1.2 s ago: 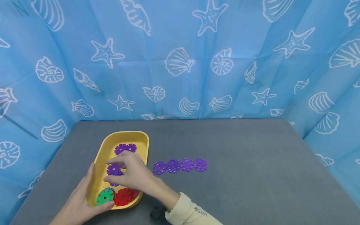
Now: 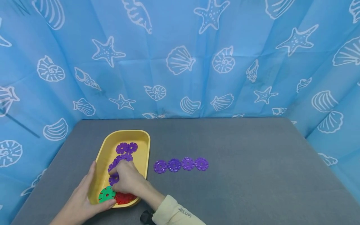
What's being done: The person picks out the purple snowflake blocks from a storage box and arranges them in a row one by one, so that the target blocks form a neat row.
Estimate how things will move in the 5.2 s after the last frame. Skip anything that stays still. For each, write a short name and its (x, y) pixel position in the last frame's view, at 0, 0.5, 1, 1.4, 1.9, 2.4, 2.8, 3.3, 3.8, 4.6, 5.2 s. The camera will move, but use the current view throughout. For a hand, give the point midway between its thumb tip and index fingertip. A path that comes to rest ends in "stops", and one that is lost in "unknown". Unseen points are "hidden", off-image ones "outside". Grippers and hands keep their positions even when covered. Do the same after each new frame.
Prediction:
purple snowflake block: (115, 179) (115, 180) (115, 179) (116, 180) (114, 175) (113, 170) (127, 165) (146, 164) (174, 162) (212, 160) (217, 162)
right hand: (114, 182) (115, 182) (115, 182) (115, 184) (114, 177) (113, 172) (126, 167) (145, 165) (173, 163) (212, 161) (216, 164)

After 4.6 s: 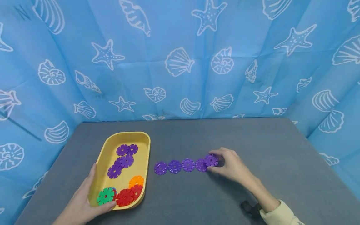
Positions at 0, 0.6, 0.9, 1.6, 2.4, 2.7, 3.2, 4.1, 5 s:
right hand: (212, 162) (217, 165) (216, 166) (204, 154) (148, 154) (120, 163) (100, 176) (114, 177) (112, 178)

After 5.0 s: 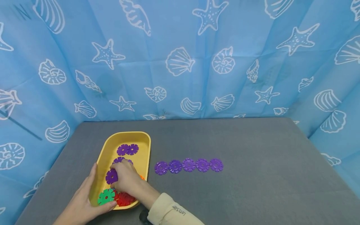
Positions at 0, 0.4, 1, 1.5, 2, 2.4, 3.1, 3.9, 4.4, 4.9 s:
purple snowflake block: (112, 177) (112, 178) (113, 177) (113, 177) (108, 179) (105, 176) (109, 169) (154, 158) (193, 156) (221, 161)
right hand: (112, 178) (113, 184) (115, 185) (114, 183) (109, 181) (108, 174) (113, 170) (159, 158) (198, 157) (226, 159)

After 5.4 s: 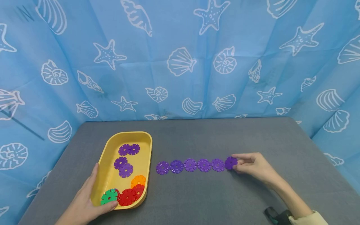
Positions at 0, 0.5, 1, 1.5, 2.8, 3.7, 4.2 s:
right hand: (237, 163) (237, 165) (236, 165) (210, 154) (118, 166) (117, 173) (121, 175)

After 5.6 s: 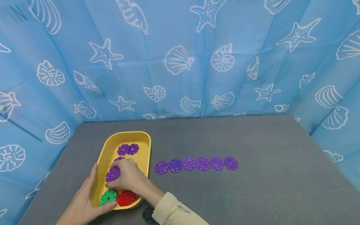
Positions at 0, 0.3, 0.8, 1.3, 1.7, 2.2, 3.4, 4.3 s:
purple snowflake block: (113, 175) (111, 173) (113, 171) (128, 168) (146, 168) (180, 164) (243, 159) (245, 162)
right hand: (111, 178) (107, 176) (110, 173) (125, 170) (144, 170) (178, 165) (241, 160) (244, 163)

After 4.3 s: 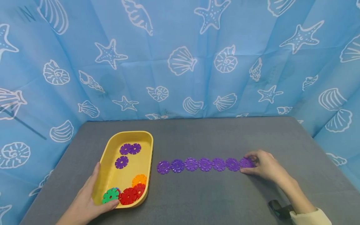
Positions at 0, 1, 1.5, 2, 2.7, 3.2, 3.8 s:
purple snowflake block: (121, 162) (121, 162) (121, 162) (121, 162) (121, 162) (121, 163) (118, 174)
right hand: (246, 165) (198, 144) (153, 147) (115, 161) (112, 169) (121, 171) (118, 176)

